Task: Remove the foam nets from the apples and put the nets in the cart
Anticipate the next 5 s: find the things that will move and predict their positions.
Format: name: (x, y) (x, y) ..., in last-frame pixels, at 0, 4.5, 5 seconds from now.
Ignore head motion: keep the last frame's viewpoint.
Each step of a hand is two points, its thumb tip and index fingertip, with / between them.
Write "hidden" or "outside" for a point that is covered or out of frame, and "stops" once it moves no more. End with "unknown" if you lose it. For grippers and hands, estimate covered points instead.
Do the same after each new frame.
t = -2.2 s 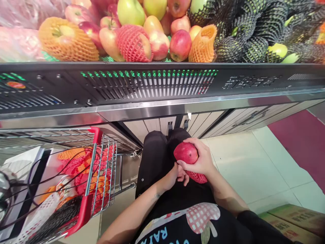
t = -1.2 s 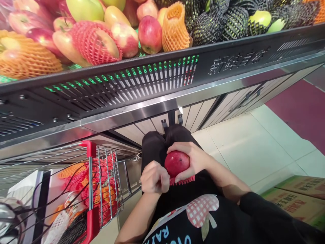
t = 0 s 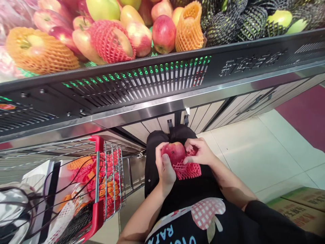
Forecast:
red foam net: (187, 169) hidden (174, 150)
red apple: (164, 34) (157, 52) (170, 114)
left hand: (163, 154)/(168, 145) (161, 61)/(146, 26) unknown

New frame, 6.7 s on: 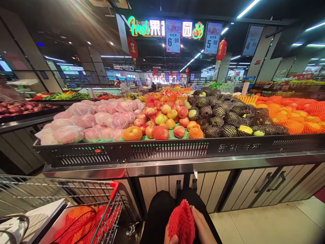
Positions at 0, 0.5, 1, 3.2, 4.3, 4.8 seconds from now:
red foam net: (182, 223) (185, 218) (188, 217) (180, 117) (178, 124) (177, 126)
red apple: (182, 225) (184, 220) (186, 219) (180, 117) (178, 124) (177, 126)
right hand: (192, 210)/(185, 213) (188, 222)/(184, 211) unknown

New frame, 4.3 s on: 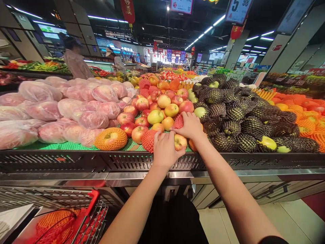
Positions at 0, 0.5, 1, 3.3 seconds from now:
red foam net: (178, 123) (177, 125) hidden (189, 133)
red apple: (178, 123) (177, 125) hidden (189, 133)
yellow-red apple: (180, 142) (180, 141) (149, 154) hidden
left hand: (182, 147)/(176, 136) (182, 148)/(177, 135) (152, 164)/(140, 142) unknown
right hand: (170, 129)/(181, 118) (175, 122)/(179, 122) (168, 132)/(174, 123) (174, 241)/(178, 221)

